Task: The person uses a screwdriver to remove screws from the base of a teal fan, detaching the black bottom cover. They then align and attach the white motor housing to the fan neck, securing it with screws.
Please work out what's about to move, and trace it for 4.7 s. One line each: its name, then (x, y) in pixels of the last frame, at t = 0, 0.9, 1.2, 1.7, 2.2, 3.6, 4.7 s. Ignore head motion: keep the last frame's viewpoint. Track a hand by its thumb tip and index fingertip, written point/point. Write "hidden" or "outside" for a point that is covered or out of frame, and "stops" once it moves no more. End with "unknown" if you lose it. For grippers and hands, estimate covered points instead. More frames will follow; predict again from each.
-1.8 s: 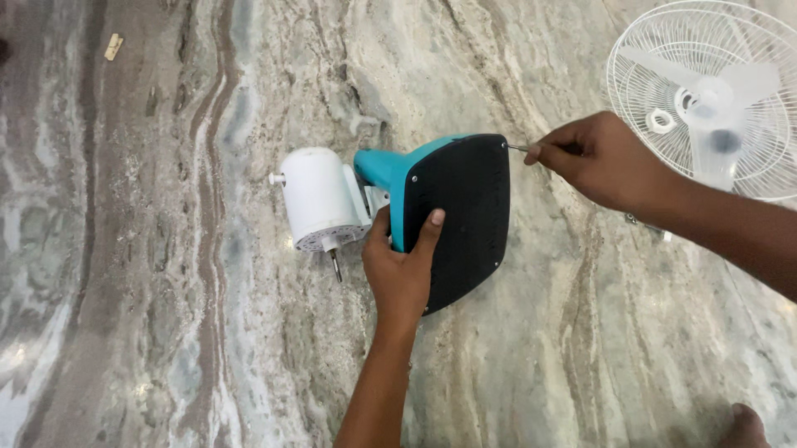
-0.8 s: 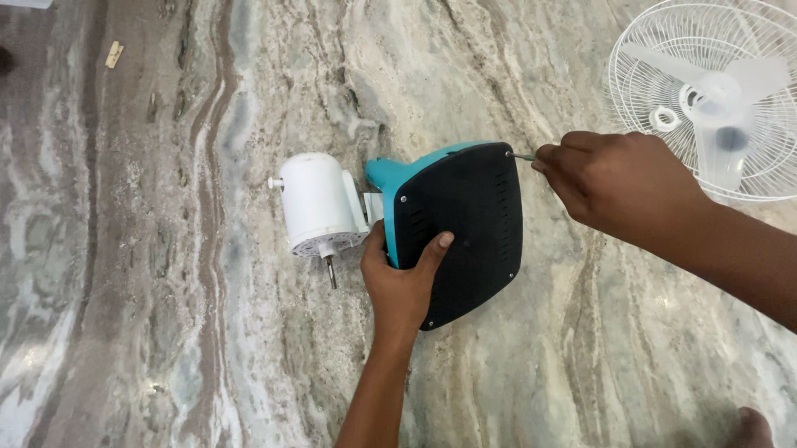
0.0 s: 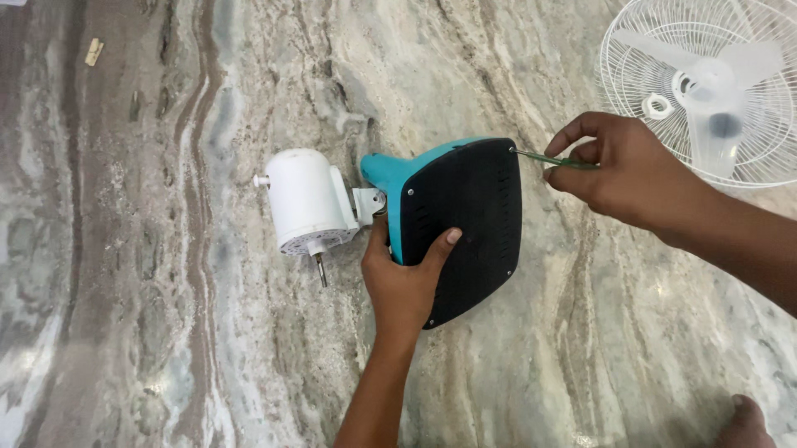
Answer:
teal fan base with black bottom cover: (453, 224) (450, 222) (454, 224) (451, 219) (451, 221) (452, 217) (438, 217)
green screwdriver: (565, 162) (530, 155) (562, 161) (528, 159) (455, 205) (461, 203) (547, 133)
left hand: (458, 230)/(414, 206) (457, 232)/(418, 208) (462, 235)/(425, 217) (450, 228)/(419, 208) (452, 229)/(423, 216) (462, 226)/(429, 211) (412, 215)/(390, 202)
right hand: (550, 174)/(554, 162) (537, 168)/(540, 161) (544, 163)/(551, 165) (540, 162)/(520, 177) (477, 231)/(455, 200) (484, 231)/(477, 201) (538, 150)/(529, 128)

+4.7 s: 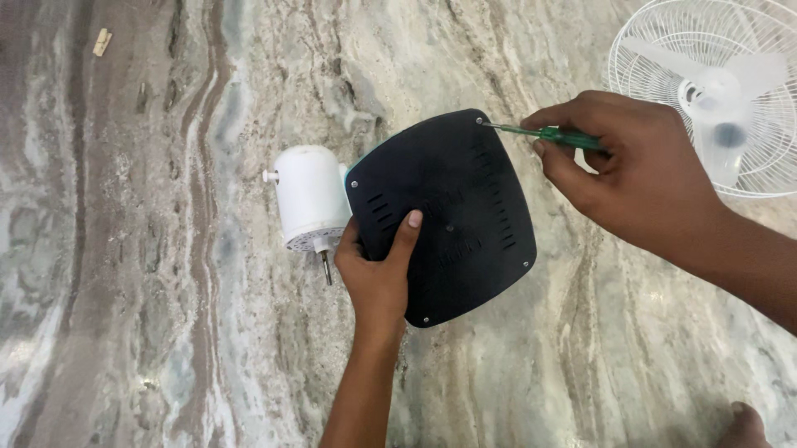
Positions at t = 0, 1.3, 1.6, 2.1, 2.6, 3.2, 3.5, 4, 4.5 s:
teal fan base with black bottom cover: (441, 215) (443, 216) (443, 216) (441, 217) (438, 216) (441, 217) (440, 209) (411, 175) (421, 173)
green screwdriver: (550, 134) (545, 133) (543, 138) (503, 128) (495, 127) (526, 133) (518, 125) (509, 254) (477, 291)
left hand: (415, 213)/(393, 199) (421, 214)/(404, 204) (422, 214)/(401, 205) (420, 215)/(396, 202) (428, 220)/(388, 199) (435, 225)/(398, 199) (430, 221)/(387, 196) (343, 222)/(374, 193) (345, 219)/(376, 190)
right hand: (542, 151)/(533, 130) (543, 147)/(532, 128) (533, 152)/(527, 132) (551, 149)/(518, 117) (516, 146)/(510, 124) (522, 139)/(517, 135) (506, 130)/(502, 124) (519, 273)/(496, 248) (495, 315)/(479, 287)

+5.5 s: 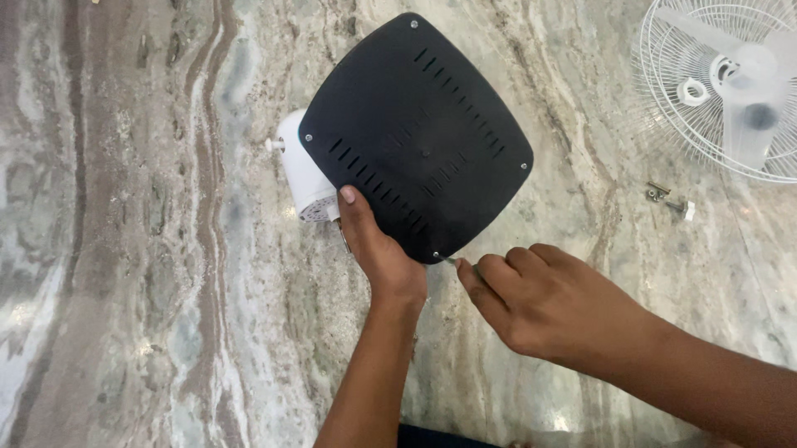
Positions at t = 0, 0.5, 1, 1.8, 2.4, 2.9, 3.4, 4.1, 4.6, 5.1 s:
teal fan base with black bottom cover: (417, 139) (404, 140) (401, 138) (392, 145) (392, 147) (403, 152) (404, 155) (443, 169) (448, 172) (451, 171)
green screwdriver: (457, 263) (441, 258) (444, 255) (571, 174) (558, 177) (526, 181) (541, 184) (538, 167) (558, 71) (558, 64)
left hand: (342, 190)/(353, 177) (343, 195)/(337, 181) (340, 197)/(332, 182) (324, 201)/(331, 175) (324, 202)/(328, 182) (337, 201)/(356, 178) (339, 206)/(351, 185) (390, 194)/(386, 171) (373, 194)/(369, 178) (377, 196)/(375, 180)
right hand: (509, 291)/(460, 260) (497, 290)/(454, 257) (480, 289)/(451, 254) (571, 189)/(557, 168) (564, 192)/(548, 171) (584, 198)/(538, 172) (545, 196)/(540, 187) (538, 169)/(538, 167) (577, 84)/(552, 58) (575, 68)/(562, 64)

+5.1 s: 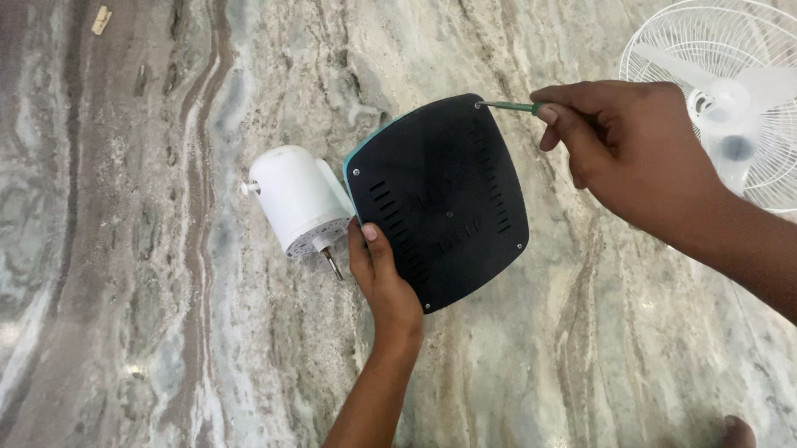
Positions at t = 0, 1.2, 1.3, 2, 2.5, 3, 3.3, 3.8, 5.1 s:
green screwdriver: (533, 108) (515, 120) (518, 121) (543, 133) (539, 133) (471, 185) (457, 184) (454, 183) (432, 186)
left hand: (366, 226)/(366, 208) (422, 215)/(402, 201) (423, 214)/(402, 201) (439, 217)/(418, 204) (431, 217)/(413, 206) (440, 218)/(420, 207) (444, 218)/(422, 203) (444, 212)/(421, 201) (455, 221)/(420, 207)
right hand: (548, 113)/(537, 108) (541, 143)/(531, 115) (538, 145)/(535, 117) (541, 141)/(540, 133) (535, 138)/(535, 140) (489, 206)/(465, 179) (471, 201)/(452, 176) (472, 197)/(457, 175) (443, 203)/(450, 192)

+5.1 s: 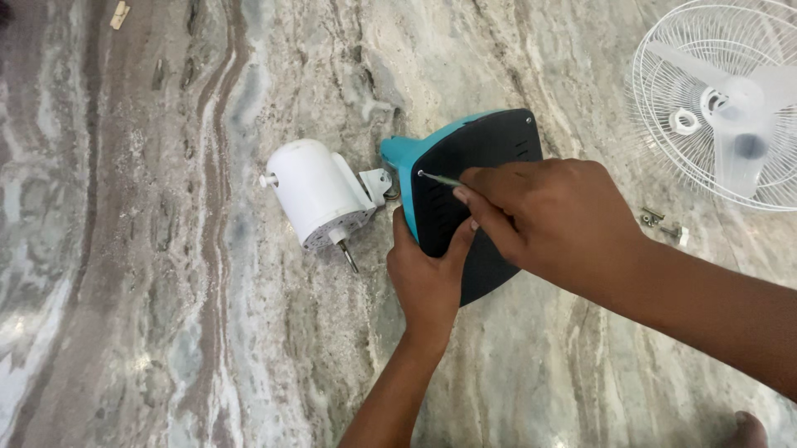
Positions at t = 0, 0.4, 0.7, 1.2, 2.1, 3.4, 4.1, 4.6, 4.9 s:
teal fan base with black bottom cover: (460, 202) (461, 202) (465, 205) (461, 206) (462, 207) (470, 203) (520, 203) (536, 179) (536, 179)
green screwdriver: (455, 183) (477, 188) (487, 185) (592, 136) (551, 127) (577, 137) (608, 180) (631, 173) (660, 118)
left hand: (474, 218)/(437, 203) (479, 219)/(434, 205) (472, 220)/(427, 202) (463, 216)/(418, 198) (464, 219)/(421, 198) (477, 220)/(426, 198) (497, 228)/(485, 200) (452, 212)/(435, 186) (386, 203)/(394, 189)
right hand: (466, 200)/(472, 189) (472, 196)/(470, 193) (491, 188)/(480, 186) (591, 152)/(575, 126) (580, 147)/(566, 124) (566, 148)/(562, 134) (594, 185)/(588, 173) (632, 183)/(608, 153) (645, 145)/(615, 130)

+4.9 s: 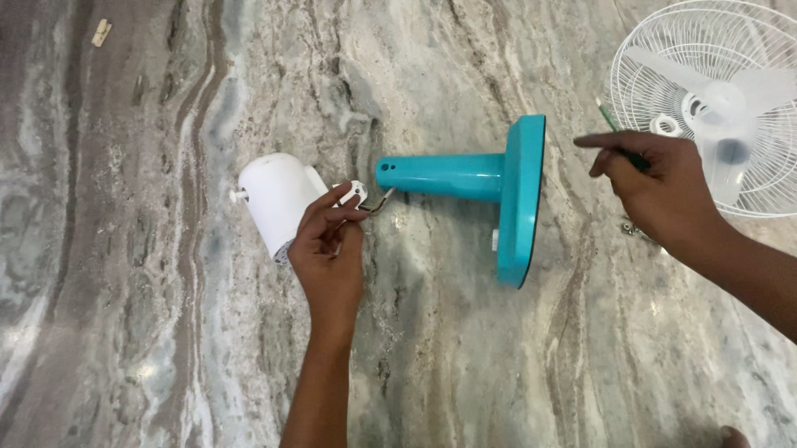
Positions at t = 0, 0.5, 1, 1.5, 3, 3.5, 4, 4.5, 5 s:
teal fan base with black bottom cover: (503, 192) (509, 195) (520, 202) (544, 215) (489, 237) (491, 238) (488, 237) (491, 237) (519, 232)
green screwdriver: (619, 132) (422, 163) (439, 166) (462, 176) (472, 122) (470, 122) (467, 119) (458, 116) (463, 123)
white fan motor housing: (286, 204) (286, 204) (290, 207) (320, 220) (293, 190) (283, 191) (280, 191) stops
left hand: (354, 219)/(360, 206) (290, 217)/(227, 223) (314, 226)/(265, 219) (340, 227)/(322, 220) (267, 213)/(312, 195) (261, 213)/(302, 191) (259, 214)/(299, 196) (256, 212)/(294, 193) (265, 214)/(293, 196)
right hand: (606, 159)/(578, 144) (431, 220)/(420, 174) (460, 224)/(442, 184) (482, 238)/(463, 197) (437, 214)/(456, 147) (437, 214)/(453, 146) (434, 210)/(453, 144) (431, 209)/(446, 143) (446, 214)/(452, 147)

